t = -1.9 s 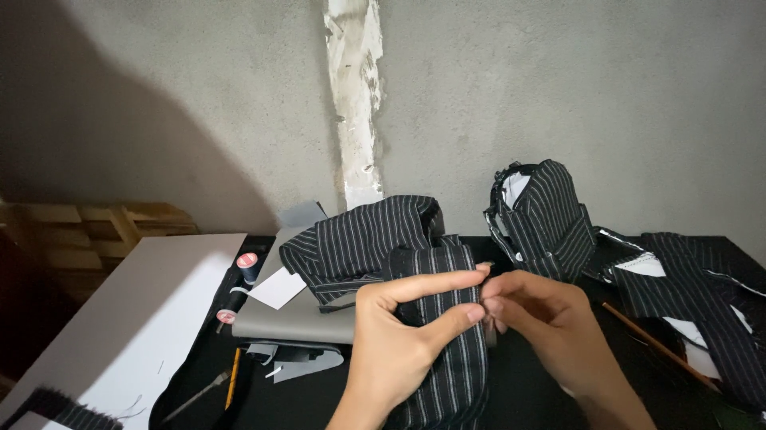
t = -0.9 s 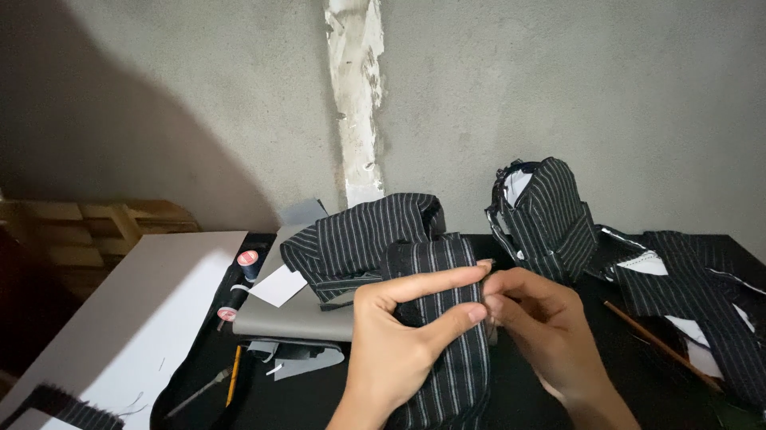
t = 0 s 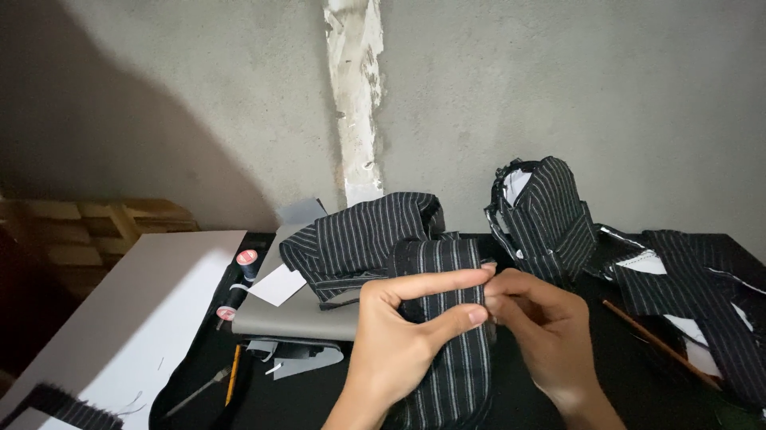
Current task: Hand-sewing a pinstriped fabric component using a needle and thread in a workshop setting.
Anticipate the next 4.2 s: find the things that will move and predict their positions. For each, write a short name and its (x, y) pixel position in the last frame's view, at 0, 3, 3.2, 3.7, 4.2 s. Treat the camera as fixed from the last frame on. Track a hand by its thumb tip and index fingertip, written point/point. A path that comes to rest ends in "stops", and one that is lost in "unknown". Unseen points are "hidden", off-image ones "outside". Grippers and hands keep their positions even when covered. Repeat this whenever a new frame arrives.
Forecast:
black pinstriped fabric piece: (448, 327) (418, 303) (431, 303) (429, 318) (426, 316)
sewing needle with thread: (485, 295) hidden (503, 302) (459, 318) (461, 316)
left hand: (489, 308)/(489, 275) (459, 283)/(454, 245) (465, 287)/(465, 245) stops

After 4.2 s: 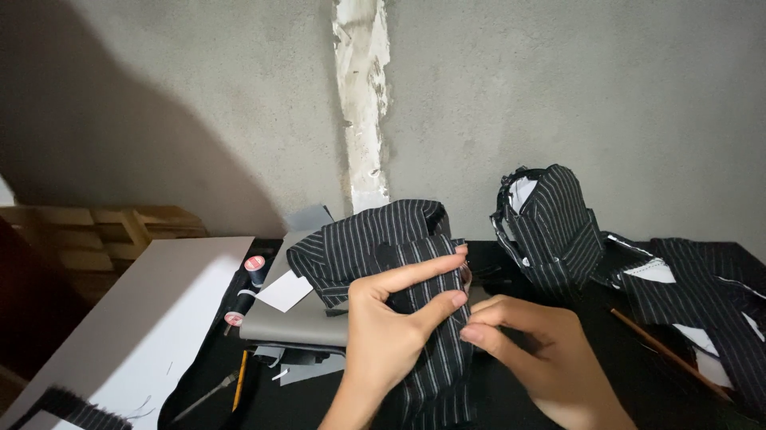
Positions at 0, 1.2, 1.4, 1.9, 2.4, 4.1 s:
black pinstriped fabric piece: (431, 322) (448, 326) (449, 324) (451, 300) (449, 321) (463, 325)
sewing needle with thread: (466, 322) (485, 303) (489, 303) (489, 309) (490, 316) hidden
left hand: (465, 293)/(465, 257) (489, 305)/(486, 273) (493, 306)/(488, 274) (485, 315)/(505, 288) (489, 310)/(491, 275) (507, 329)/(500, 280)
right hand: (469, 331)/(466, 348) (490, 315)/(505, 352) (492, 313)/(511, 351) (501, 314)/(502, 344) (505, 334)/(488, 335) (680, 242)/(694, 242)

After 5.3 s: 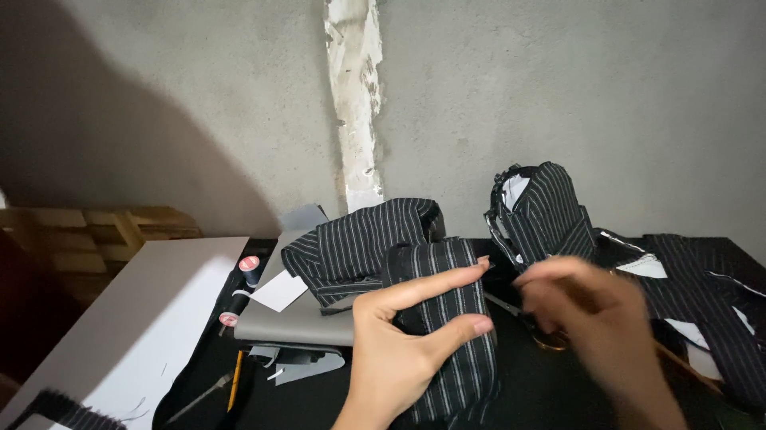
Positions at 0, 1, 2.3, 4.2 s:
black pinstriped fabric piece: (450, 322) (449, 329) (455, 339) (422, 332)
sewing needle with thread: (513, 283) (490, 307) (490, 303) hidden
left hand: (493, 319)/(485, 269) (495, 326)/(485, 274) (494, 321)/(488, 276) (450, 291)/(446, 262)
right hand: (532, 286)/(520, 284) (500, 310)/(485, 304) (490, 307)/(485, 311) (631, 248)/(614, 256)

